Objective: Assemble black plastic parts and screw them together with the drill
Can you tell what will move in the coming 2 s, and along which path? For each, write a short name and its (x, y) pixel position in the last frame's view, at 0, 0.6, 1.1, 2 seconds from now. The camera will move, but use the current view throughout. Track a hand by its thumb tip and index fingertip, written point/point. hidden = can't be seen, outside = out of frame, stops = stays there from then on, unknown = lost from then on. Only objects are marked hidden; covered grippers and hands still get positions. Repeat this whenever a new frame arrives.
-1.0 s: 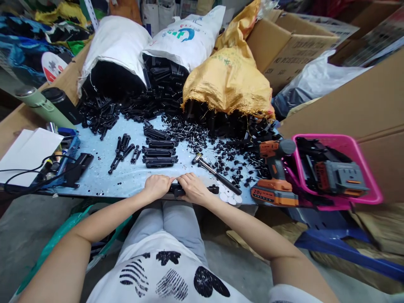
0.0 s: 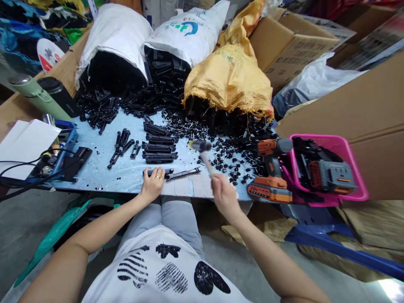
small hammer with black handle: (209, 167) (221, 166) stops
long black plastic assembly: (174, 174) (173, 176) (160, 166) (160, 166)
left hand: (161, 180)/(166, 171) (167, 174)/(158, 173) (173, 248)/(188, 215) outside
right hand: (209, 179)/(205, 181) (180, 182)/(188, 176) (176, 203)/(168, 194) (182, 176)/(184, 176)

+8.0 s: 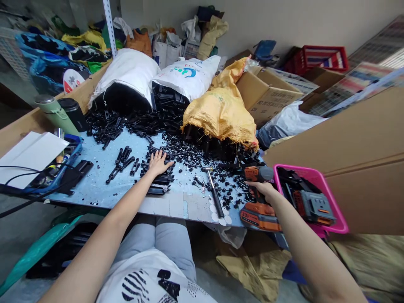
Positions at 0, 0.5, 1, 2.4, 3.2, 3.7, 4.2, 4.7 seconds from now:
orange cordless drill: (261, 196) hidden hidden (164, 163) (190, 157) (204, 151) (200, 157) (197, 166)
bunch of long black plastic assemblies: (159, 173) (156, 175) (159, 173) (151, 181) (156, 171) stops
left hand: (173, 162)/(166, 154) (182, 172)/(175, 160) (181, 171)/(175, 160) (175, 195)/(168, 176) (161, 199)/(162, 181) stops

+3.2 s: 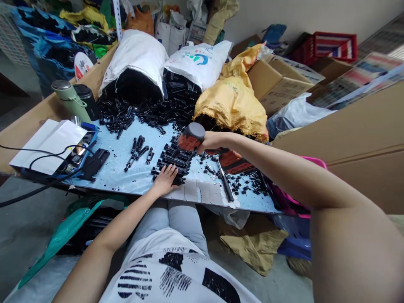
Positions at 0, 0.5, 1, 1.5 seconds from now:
orange cordless drill: (213, 146) (223, 141) (219, 147) (218, 155)
right hand: (199, 153)/(203, 150) (210, 147)/(214, 146) (208, 153)/(208, 151) (209, 162)/(207, 160)

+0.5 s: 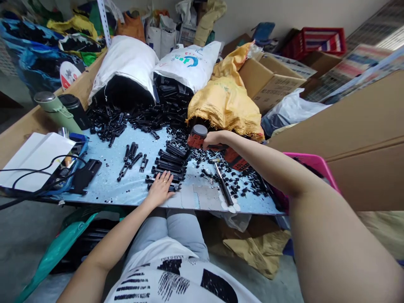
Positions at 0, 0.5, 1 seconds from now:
orange cordless drill: (216, 145) (213, 152) (212, 160)
right hand: (203, 151)/(208, 150) (201, 158)/(201, 155) (202, 168)/(201, 166)

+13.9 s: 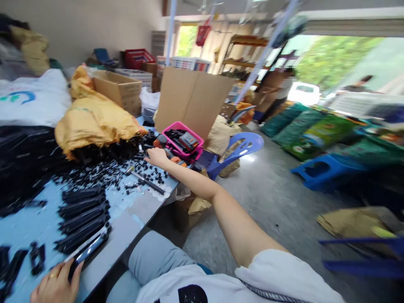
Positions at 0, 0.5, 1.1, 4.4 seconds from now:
bunch of long black plastic assemblies: (83, 223) (80, 225) (79, 253) hidden
left hand: (77, 266)/(73, 256) (68, 273)/(62, 269) (72, 267)/(75, 266) unknown
right hand: (145, 159)/(150, 155) (83, 199)/(80, 194) (81, 237)/(78, 224) (115, 257)/(114, 255)

